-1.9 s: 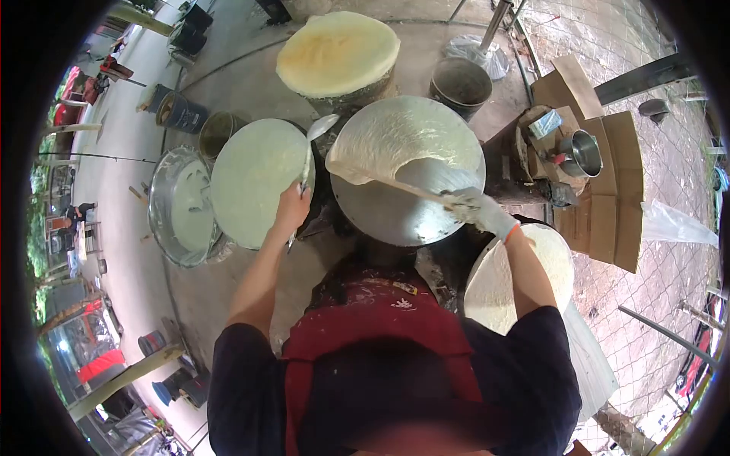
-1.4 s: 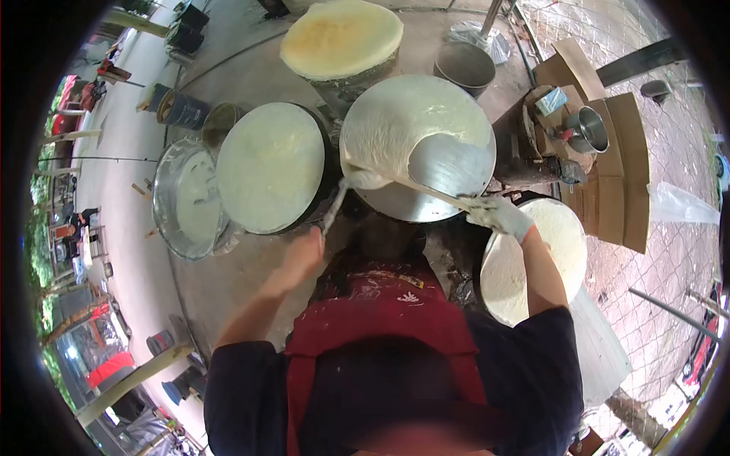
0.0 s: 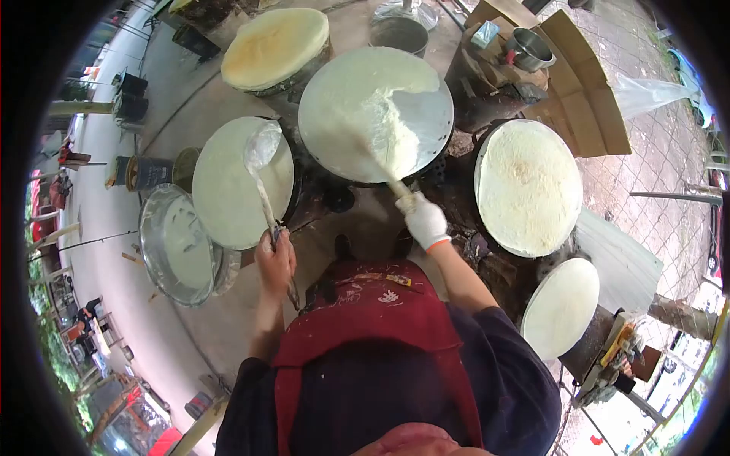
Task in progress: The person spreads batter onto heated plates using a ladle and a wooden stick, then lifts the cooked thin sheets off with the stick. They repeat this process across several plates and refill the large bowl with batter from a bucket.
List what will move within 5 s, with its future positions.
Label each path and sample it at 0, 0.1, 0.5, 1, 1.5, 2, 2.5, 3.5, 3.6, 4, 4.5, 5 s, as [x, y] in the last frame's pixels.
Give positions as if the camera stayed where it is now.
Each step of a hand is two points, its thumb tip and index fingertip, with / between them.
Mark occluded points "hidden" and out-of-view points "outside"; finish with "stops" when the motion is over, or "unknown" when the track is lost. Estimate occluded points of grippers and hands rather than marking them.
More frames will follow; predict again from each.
metal ladle: [266, 203] [272, 203] [287, 194] [283, 193] [313, 177] [367, 110] [329, 137] [497, 196] [502, 191] [508, 163] [525, 163] [534, 334]
flat wooden stick: [390, 177] [419, 147] [428, 127] [443, 122] [430, 148] [421, 170] [376, 160] [577, 231] [578, 239] [598, 246] [636, 268] outside
thin round sheet with browned patch: [528, 188] [528, 188] [528, 188] [528, 188] [528, 188] [528, 188] [528, 188] [532, 191] [532, 191] [553, 202] [590, 240] outside
left hand: [283, 231]/[288, 241] [289, 230]/[293, 240] [303, 223]/[306, 235] [301, 219]/[304, 230] [330, 201]/[331, 212] [371, 127]/[366, 135] [321, 136]/[311, 143] [466, 210]/[487, 224] [473, 204]/[494, 217] [480, 161]/[499, 179] [504, 150]/[512, 172] [525, 329]/[526, 334]
right hand: [404, 196]/[415, 201] [431, 174]/[440, 181] [446, 158]/[459, 144] [447, 156]/[450, 139] [443, 181]/[442, 172] [422, 207]/[426, 195] [381, 199]/[382, 190] [559, 240]/[571, 244] [559, 240]/[569, 244] [579, 242]/[579, 236] [608, 274]/[614, 269] outside

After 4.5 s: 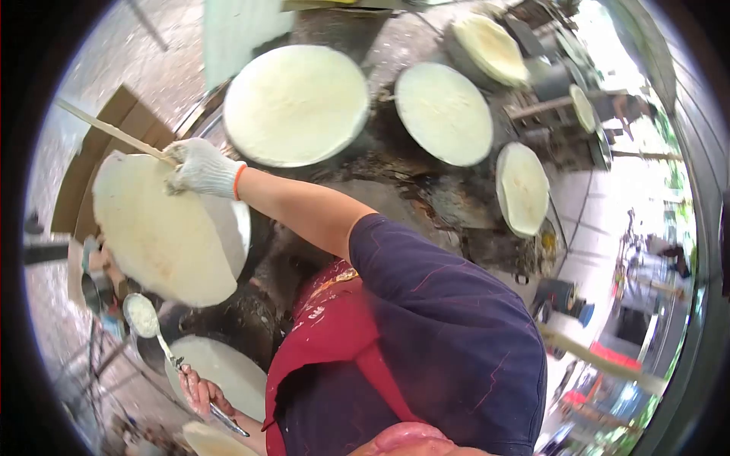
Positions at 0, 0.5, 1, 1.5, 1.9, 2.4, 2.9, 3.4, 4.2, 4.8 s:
metal ladle: [170, 356] [291, 231] [497, 175] [516, 166] [474, 151] [402, 161] [420, 258] [440, 384] [410, 433] [455, 437]
flat wooden stick: [143, 146] [595, 148] [555, 216] [557, 220] [587, 171] [581, 64] [478, 48] [418, 124] [426, 438] [467, 436]
thin round sheet with browned patch: [163, 230] [537, 140] [518, 191] [520, 191] [538, 179] [569, 36] [494, 44] [486, 46] stops
left hand: [179, 379]/[184, 369] [285, 267]/[295, 246] [492, 190]/[505, 192] [513, 177]/[520, 181] [468, 164]/[479, 167] [401, 182]/[411, 177] [428, 286]/[438, 261] [449, 388]/[453, 379] [422, 428]/[420, 427] [454, 438]/[454, 438]
right hand: [172, 187]/[166, 171] [581, 164]/[579, 149] [547, 218]/[547, 217] [547, 221]/[549, 219] [577, 184]/[577, 180] [583, 53]/[583, 47] [499, 62]/[496, 52] [450, 142]/[446, 131] [426, 438]/[428, 437] [476, 431]/[472, 426]

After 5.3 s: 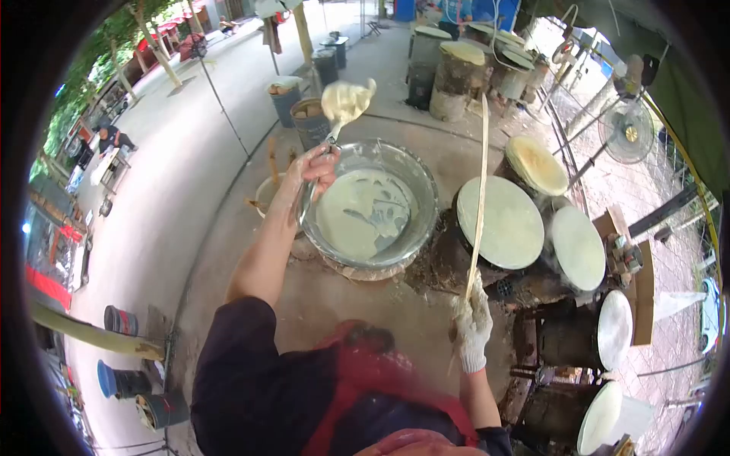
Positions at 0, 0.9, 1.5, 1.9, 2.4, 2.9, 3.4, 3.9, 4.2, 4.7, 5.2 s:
metal ladle: [328, 142] [575, 294] [647, 336] [636, 317] [633, 286] [631, 283] [625, 290] [616, 294] [611, 290] [612, 302] [628, 300]
flat wooden stick: [477, 239] [577, 373] [625, 375] [618, 355] [622, 341] [627, 348] [626, 346] [627, 336] [629, 331] [625, 331] [620, 334]
left hand: [323, 143]/[334, 151] [567, 288]/[569, 299] [648, 338]/[643, 344] [633, 321]/[630, 321] [629, 293]/[627, 294] [628, 292]/[627, 295] [622, 301]/[621, 304] [614, 304]/[612, 307] [609, 299]/[606, 300] [609, 309]/[607, 304] [623, 306]/[620, 306]
right hand: [460, 305]/[476, 279] [555, 390]/[564, 388] [614, 385]/[616, 385] [614, 359]/[613, 359] [618, 347]/[616, 348] [625, 357]/[624, 356] [625, 357]/[623, 355] [628, 351]/[625, 348] [631, 348]/[627, 345] [627, 352]/[623, 348] [619, 335]/[615, 334]

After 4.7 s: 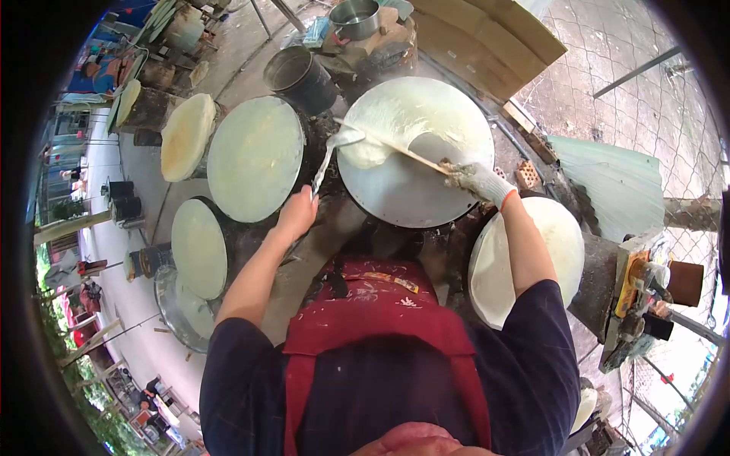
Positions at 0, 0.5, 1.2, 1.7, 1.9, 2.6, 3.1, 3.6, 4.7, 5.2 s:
metal ladle: [321, 173] [300, 181] [247, 210] [270, 234] [283, 222] [294, 218] [314, 216] [397, 147] [401, 334] outside
flat wooden stick: [413, 156] [370, 211] [374, 204] [438, 200] [413, 226] [474, 216] [445, 216] [421, 234] [382, 319] outside
left hand: [317, 197]/[308, 197] [290, 214]/[293, 214] [249, 227]/[252, 232] [280, 254]/[283, 260] [290, 246]/[295, 253] [300, 244]/[303, 252] [320, 240]/[320, 248] [395, 163]/[389, 169] [385, 321]/[376, 337] outside
right hand: [453, 186]/[449, 174] [361, 223]/[359, 222] [369, 238]/[376, 243] [436, 237]/[443, 242] [423, 257]/[433, 247] [461, 237]/[472, 224] [447, 248]/[446, 239] [404, 263]/[416, 252] [377, 335]/[388, 326] outside

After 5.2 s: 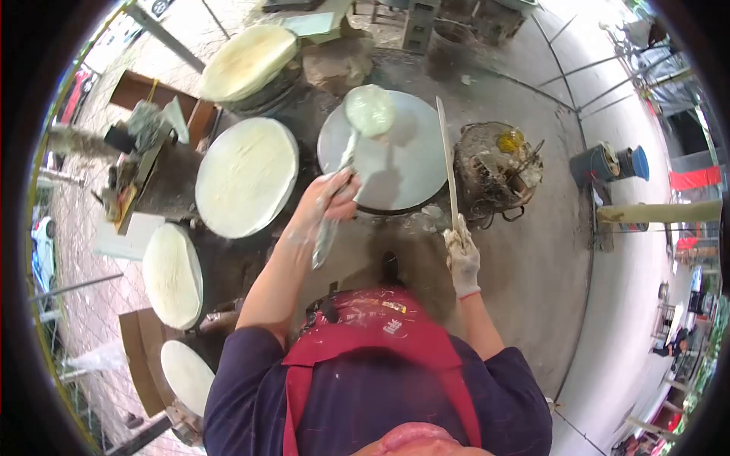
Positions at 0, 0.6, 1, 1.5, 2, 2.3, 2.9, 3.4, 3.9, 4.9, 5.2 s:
metal ladle: [346, 163] [346, 95] [297, 137] [303, 150] [311, 177] [311, 193] [329, 176] [371, 221] [270, 272] [343, 247] [348, 252]
flat wooden stick: [453, 196] [420, 158] [403, 150] [421, 141] [422, 116] [407, 143] [404, 139] [439, 173] [395, 201] [439, 185] [448, 140]
left hand: [347, 168]/[356, 186] [358, 122]/[353, 121] [304, 157]/[304, 164] [315, 165]/[319, 172] [327, 187]/[332, 195] [327, 201]/[332, 208] [336, 203]/[327, 207] [366, 249]/[361, 251] [287, 291]/[290, 292] [363, 260]/[368, 267] [366, 261]/[372, 267]
right hand: [452, 236]/[460, 218] [421, 174]/[419, 168] [416, 177]/[416, 167] [440, 159]/[436, 150] [444, 138]/[436, 133] [440, 145]/[430, 140] [438, 141]/[428, 140] [448, 195]/[440, 198] [392, 215]/[388, 220] [454, 201]/[454, 205] [459, 151]/[461, 147]

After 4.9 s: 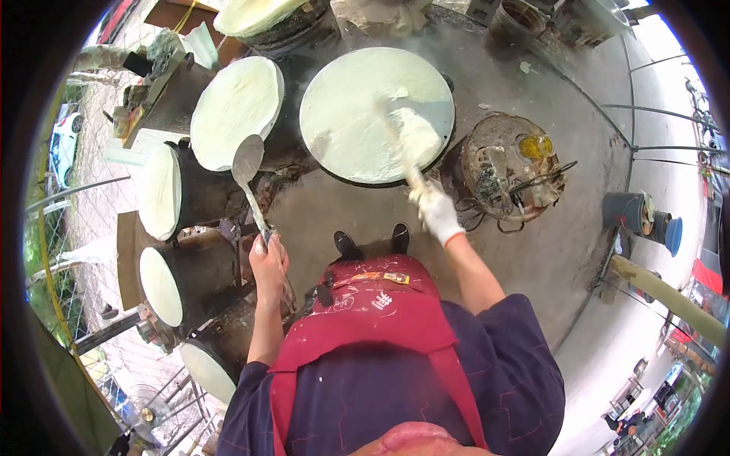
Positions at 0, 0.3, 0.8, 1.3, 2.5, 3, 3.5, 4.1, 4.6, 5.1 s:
metal ladle: [258, 217] [261, 222] [276, 211] [293, 180] [294, 169] [198, 172] [139, 225] [166, 316] [165, 325] [170, 357]
flat wooden stick: [411, 171] [445, 123] [443, 168] [421, 166] [432, 172] [368, 189] [288, 177] [202, 158] [88, 164] [146, 247]
thin round pale sheet: [235, 112] [235, 112] [235, 112] [235, 112] [235, 112] [235, 112] [235, 112] [227, 114] [120, 128] [160, 188]
left hand: [274, 234]/[277, 242] [277, 236]/[282, 244] [293, 229]/[296, 236] [308, 196]/[308, 206] [292, 183]/[305, 185] [198, 183]/[207, 190] [142, 238]/[146, 237] [171, 329]/[170, 319] [171, 334]/[169, 327] [175, 363]/[172, 357]
right hand: [420, 194]/[421, 197] [452, 139]/[459, 135] [445, 190]/[444, 177] [438, 189]/[434, 177] [427, 193]/[431, 176] [382, 213]/[382, 200] [302, 215]/[308, 192] [213, 125]/[202, 129] [92, 157]/[89, 156] [148, 235]/[145, 234]

